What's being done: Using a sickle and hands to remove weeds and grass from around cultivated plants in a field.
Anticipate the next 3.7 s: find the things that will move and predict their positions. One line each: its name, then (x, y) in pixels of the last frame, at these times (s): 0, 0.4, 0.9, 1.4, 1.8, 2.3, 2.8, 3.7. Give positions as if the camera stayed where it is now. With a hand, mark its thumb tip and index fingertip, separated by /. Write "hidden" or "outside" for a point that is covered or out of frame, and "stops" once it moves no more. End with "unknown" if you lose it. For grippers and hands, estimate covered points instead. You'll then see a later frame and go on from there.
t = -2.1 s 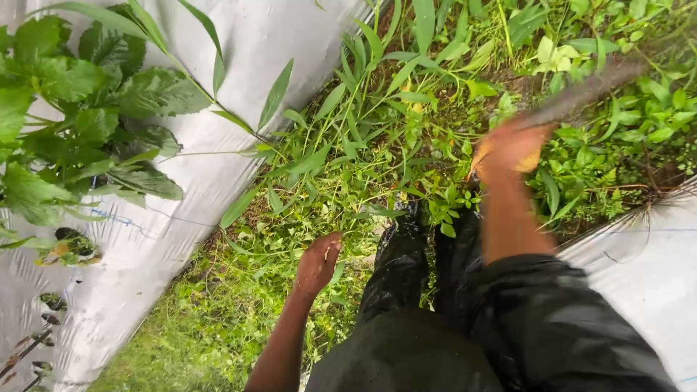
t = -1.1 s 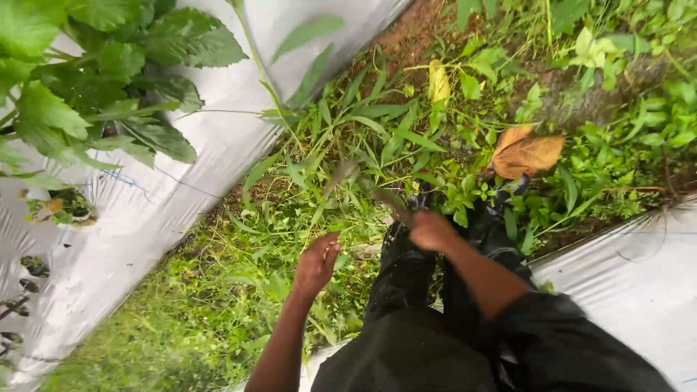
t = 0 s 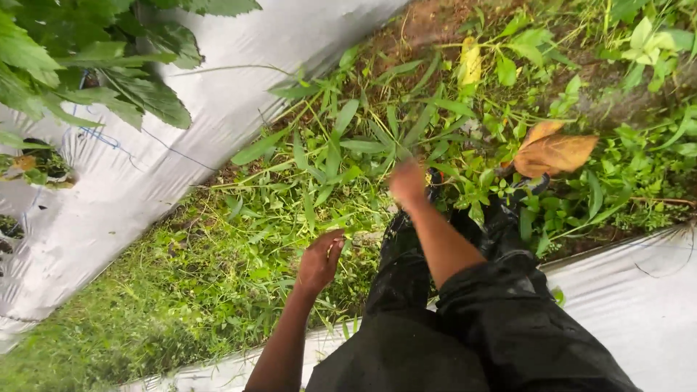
sickle with wooden handle: (405, 147) (471, 123) (356, 227) (486, 137) outside (572, 99) outside (525, 134)
left hand: (341, 244)/(344, 233) (339, 244)/(342, 233) (352, 232)/(354, 222) (436, 188)/(433, 172) (555, 163)/(545, 151) (607, 143)/(594, 128) (596, 145)/(584, 133) (605, 128)/(593, 114)
right hand: (403, 178)/(404, 174) (469, 194)/(478, 191) (392, 249)/(395, 241) (506, 202)/(513, 190) outside (566, 159)/(568, 160) outside (569, 156)/(564, 155)

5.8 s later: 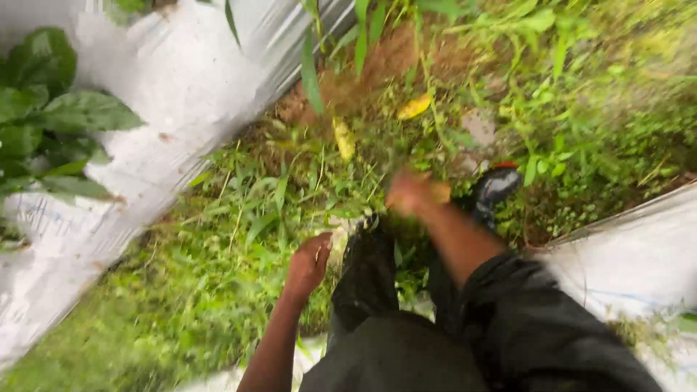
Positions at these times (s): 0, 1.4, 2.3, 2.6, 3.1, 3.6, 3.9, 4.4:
sickle with wooden handle: hidden (537, 35) (523, 46) (509, 148) (539, 211) outside (599, 76) (560, 115)
clump of tall long-leaved grass: (343, 27) (500, 12) (550, 25) (562, 37) (555, 87) (557, 69) stops
left hand: (330, 243)/(332, 232) (349, 264)/(350, 253) (355, 263)/(357, 250) (355, 260)/(358, 249) (354, 258)/(356, 246) (363, 252)/(363, 242) (352, 253)/(352, 241) (343, 265)/(344, 255)
right hand: (399, 206)/(408, 192) (564, 112)/(579, 102) (535, 124)/(552, 112) (519, 203)/(532, 200) (545, 273)/(556, 272) (644, 157)/(638, 160) (512, 128)/(505, 127) (548, 166)/(547, 169)

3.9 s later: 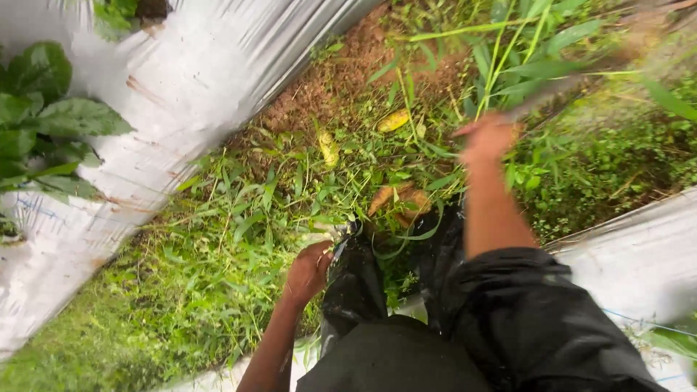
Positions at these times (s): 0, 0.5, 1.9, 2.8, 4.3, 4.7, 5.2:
sickle with wooden handle: (566, 87) (535, 124) (391, 203) outside (582, 130) (475, 196) (460, 226)
left hand: (331, 253)/(332, 243) (323, 266)/(325, 256) (327, 266)/(328, 255) (384, 232)/(382, 226) (326, 249)/(325, 238) (239, 258)/(232, 249) (178, 276)/(182, 259)
right hand: (486, 136)/(480, 134) (524, 173)/(523, 176) (415, 246)/(427, 236) outside (551, 204)/(556, 214) (456, 221)/(452, 230) (413, 283)/(423, 280)

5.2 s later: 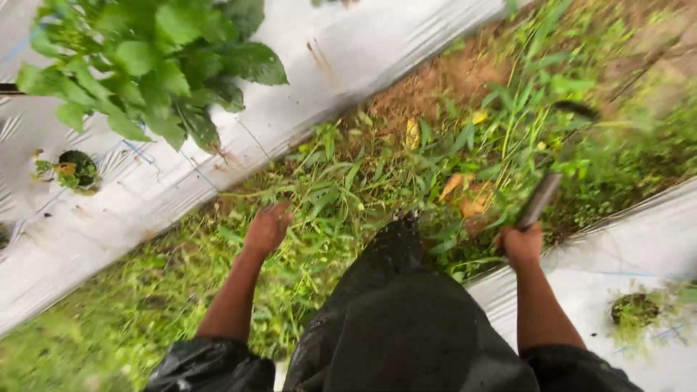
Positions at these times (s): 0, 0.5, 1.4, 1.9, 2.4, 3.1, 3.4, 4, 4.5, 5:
sickle with wooden handle: (553, 174) (401, 225) (283, 125) (232, 112) (225, 112) (227, 107) (265, 106) (248, 113) (401, 208) (383, 255)
broad-leaved weed plant: (158, 60) (158, 60) (123, 71) (123, 90) (123, 85) (125, 85) (130, 86) (96, 57) (209, 74) (283, 148)
left hand: (292, 212)/(292, 201) (250, 234)/(254, 222) (165, 76)/(176, 44) (178, 87)/(170, 65) (168, 84)/(168, 76) (194, 98)/(173, 79) (171, 88)/(177, 75) (157, 64)/(153, 35) (196, 84)/(159, 46) (274, 147)/(249, 126)
right hand: (504, 230)/(513, 228) (380, 279)/(389, 276) (273, 177)/(288, 173) (235, 158)/(250, 160) (233, 159)/(245, 158) (229, 158)/(241, 159) (232, 154)/(241, 145) (237, 169)/(246, 168) (364, 227)/(363, 230) (364, 273)/(356, 279)

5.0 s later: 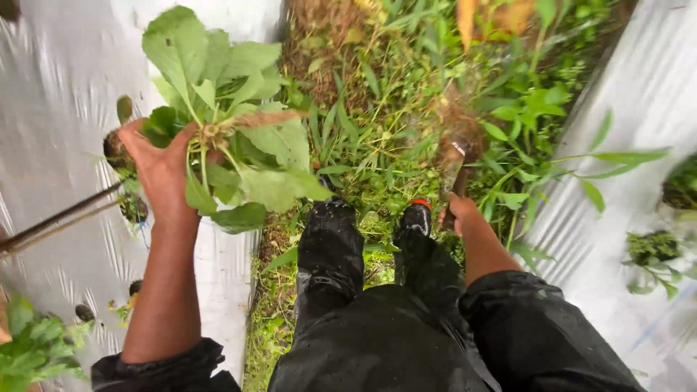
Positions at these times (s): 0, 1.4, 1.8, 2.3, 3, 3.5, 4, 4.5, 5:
sickle with wooden handle: (455, 158) (623, 386) outside outside (607, 87) outside outside outside outside
broad-leaved weed plant: (223, 125) outside hidden hidden outside outside outside hidden hidden
left hand: (194, 126)/(147, 126) (342, 3)/outside (357, 13)/outside outside outside outside outside unknown
right hand: (450, 193)/(448, 205) outside outside outside (615, 229)/(645, 238) (642, 226)/(653, 227) outside outside (676, 167)/outside

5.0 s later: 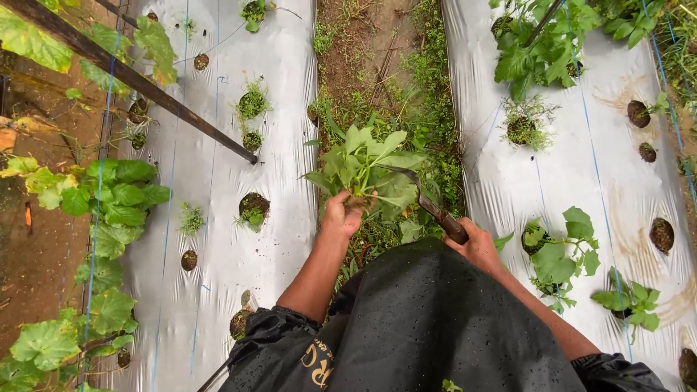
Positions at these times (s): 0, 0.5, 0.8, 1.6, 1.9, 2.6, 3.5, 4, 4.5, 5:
sickle with wooden handle: (425, 200) (442, 209) (435, 213) (404, 208) (413, 206) (447, 203) (426, 208) (421, 208) (397, 196) (401, 193)
broad-leaved weed plant: (362, 169) (346, 154) (361, 146) (376, 158) (383, 163) (378, 169) (380, 160) (347, 156) (345, 152) (357, 149)
left hand: (353, 192)/(355, 190) (346, 188)/(349, 185) (358, 185)/(363, 183) (371, 201)/(379, 194) (369, 206)/(379, 198) (353, 201)/(367, 192) (372, 188)/(356, 173) (357, 186)/(330, 175) (357, 190)/(344, 182) (368, 189)/(353, 185)
right hand: (444, 236)/(453, 227) (449, 241)/(461, 234) (444, 240)/(456, 235) (440, 239)/(449, 234) (442, 236)/(453, 230) (458, 241)/(467, 240) (445, 242)/(453, 238) (439, 238)/(451, 234) (424, 224)/(435, 220) (432, 229)/(441, 226)

